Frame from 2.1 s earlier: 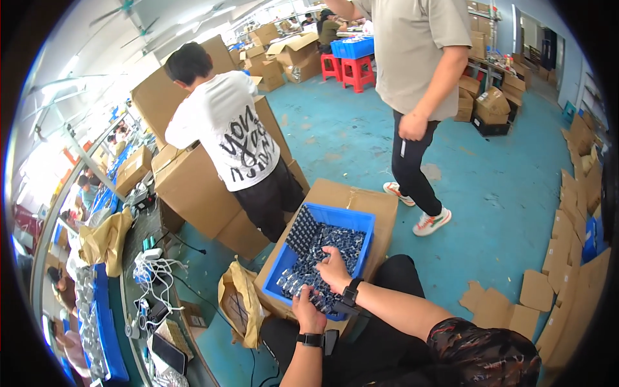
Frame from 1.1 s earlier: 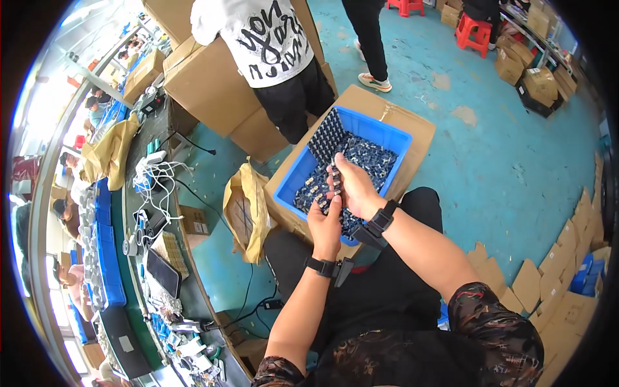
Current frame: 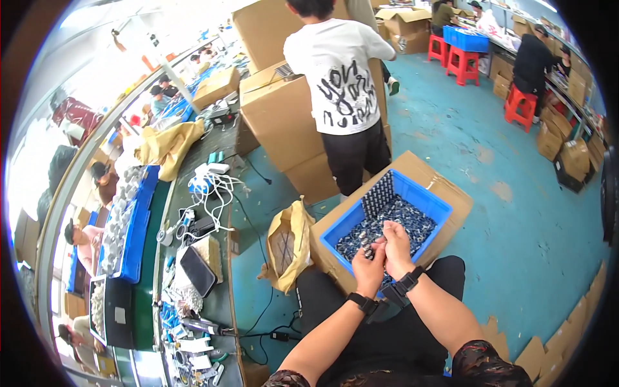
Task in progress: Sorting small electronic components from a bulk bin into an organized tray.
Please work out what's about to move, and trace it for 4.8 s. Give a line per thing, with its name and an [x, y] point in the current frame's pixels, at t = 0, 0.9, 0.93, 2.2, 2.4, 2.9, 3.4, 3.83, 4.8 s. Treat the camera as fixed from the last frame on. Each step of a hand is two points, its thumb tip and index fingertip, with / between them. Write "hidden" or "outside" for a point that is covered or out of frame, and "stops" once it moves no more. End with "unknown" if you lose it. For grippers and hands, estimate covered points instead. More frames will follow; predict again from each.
left hand: [382, 244]/[382, 246] [382, 250]/[379, 251] [382, 250]/[379, 251] [381, 244]/[379, 244] [383, 245]/[382, 246] [374, 243]/[376, 246] [368, 248]/[375, 253] [380, 253]/[381, 262] [381, 246]/[374, 252]
right hand: [386, 225]/[384, 223] [384, 221]/[383, 223] [384, 221]/[383, 224] [385, 226]/[383, 229] [384, 229]/[381, 233] [379, 241]/[370, 246] [383, 231]/[380, 238] [381, 229]/[376, 239] [369, 231]/[369, 238]

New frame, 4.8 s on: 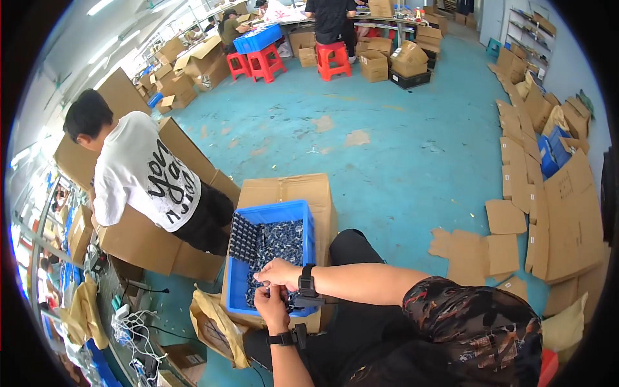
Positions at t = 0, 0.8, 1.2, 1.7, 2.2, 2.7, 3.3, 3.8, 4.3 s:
blue circuit board panel with silver connectors: [243, 238] [243, 238] [243, 238] [243, 238] [243, 238] [243, 238] [244, 243] [252, 242] [255, 250]
dark blue gridded circuit board panel: hidden hidden hidden hidden hidden hidden [249, 234] [257, 232] [261, 240]
left hand: [273, 280]/[273, 288] [267, 283]/[274, 289] [276, 286]/[269, 291] [276, 285]/[255, 281] [274, 284]/[249, 279] [277, 289]/[254, 281] [285, 300]/[276, 298] [288, 312]/[280, 308] [292, 315]/[285, 311]
right hand: [253, 277]/[260, 281] [259, 274]/[268, 281] [261, 285]/[266, 286] [262, 287]/[264, 287] [261, 288]/[262, 287] [268, 290]/[270, 291] [258, 241]/[243, 233] [261, 238]/[243, 235] [267, 243]/[268, 243]

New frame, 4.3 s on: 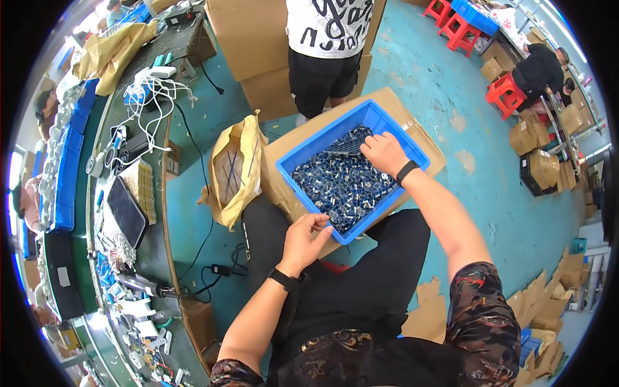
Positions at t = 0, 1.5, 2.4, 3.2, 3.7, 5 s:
blue circuit board panel with silver connectors: [350, 144] [339, 201] [346, 201] [288, 212] [287, 211] [342, 208]
dark blue gridded circuit board panel: [355, 140] [363, 157] stops
left hand: [330, 229]/[326, 219] [293, 193]/[303, 187] [288, 198]/[296, 192] [251, 211]/[263, 200] [254, 213]/[263, 201] [295, 202]/[301, 193]
right hand: [369, 152]/[369, 152] [335, 184]/[356, 164] [371, 136]/[367, 157] [335, 177]/[342, 180] [338, 201]/[342, 196] [341, 160]/[337, 175]

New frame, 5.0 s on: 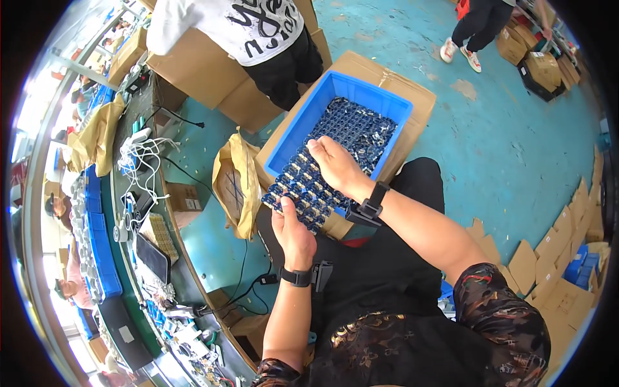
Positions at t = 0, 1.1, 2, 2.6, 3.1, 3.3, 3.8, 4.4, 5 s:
blue circuit board panel with silver connectors: [305, 190] [334, 182] [337, 187] [306, 195] [316, 174] [316, 174] [316, 174] [330, 175] [321, 158]
narrow circuit board strip: hidden hidden hidden [352, 138] [332, 144] [331, 147] [326, 154] hidden hidden
left hand: [283, 197]/[288, 186] [281, 194]/[288, 185] [284, 194]/[293, 185] [293, 200]/[277, 186] [325, 155]/[327, 162] [330, 161]/[329, 165] [326, 163]/[329, 166] [316, 166]/[310, 165] [304, 167]/[296, 148]
right hand: [312, 142]/[317, 157] [327, 122]/[326, 138] [332, 128]/[333, 128] [347, 116]/[341, 113] [321, 118]/[320, 120] [319, 123]/[319, 126] [319, 138]/[318, 146] [335, 134]/[337, 133] [322, 132]/[324, 139]

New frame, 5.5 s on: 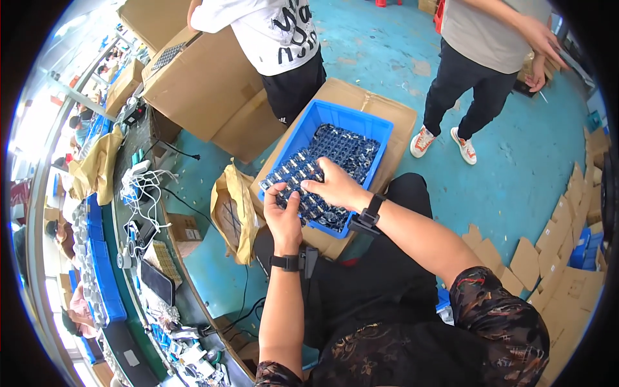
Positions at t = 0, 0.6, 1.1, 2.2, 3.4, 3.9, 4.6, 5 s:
blue circuit board panel with silver connectors: [303, 189] [291, 188] [305, 201] [296, 217] [303, 199] [307, 193] [300, 197] [310, 201]
left hand: [297, 194]/[285, 185] [285, 199]/[267, 187] [303, 203]/[283, 187] [298, 214]/[286, 205] [328, 193]/[328, 194] [323, 180]/[324, 185] [312, 195]/[304, 191] [311, 199]/[300, 195]
right hand: [306, 183]/[311, 171] [324, 185]/[317, 179] [316, 159]/[309, 173] [320, 157]/[330, 165] [316, 135]/[315, 145] [315, 143]/[319, 149] [307, 157]/[312, 176] [316, 153]/[324, 169]

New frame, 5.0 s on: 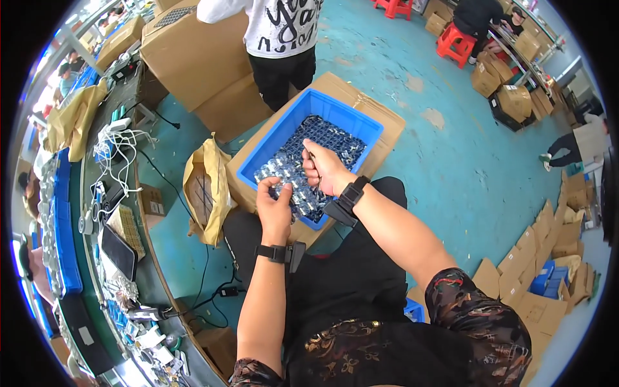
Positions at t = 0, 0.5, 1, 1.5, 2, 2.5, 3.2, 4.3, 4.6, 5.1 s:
blue circuit board panel with silver connectors: [293, 186] [291, 184] [291, 184] [291, 178] [286, 172] [287, 182] [291, 177] [281, 179] [285, 179] [282, 174]
left hand: [291, 186]/[281, 180] [303, 192]/[295, 184] [311, 186]/[303, 180] [305, 184]/[298, 175] [287, 177]/[290, 176] [284, 186]/[285, 185] [291, 189]/[289, 182] [306, 180]/[298, 178] [304, 182]/[297, 178] [292, 188]/[288, 178]
right hand: [305, 140]/[310, 157] [320, 130]/[313, 136] [311, 136]/[308, 134] [306, 135]/[303, 141] [293, 148]/[288, 167] [293, 148]/[285, 163] [313, 132]/[317, 143] [311, 129]/[296, 137] [305, 134]/[297, 146] [294, 151]/[289, 171]

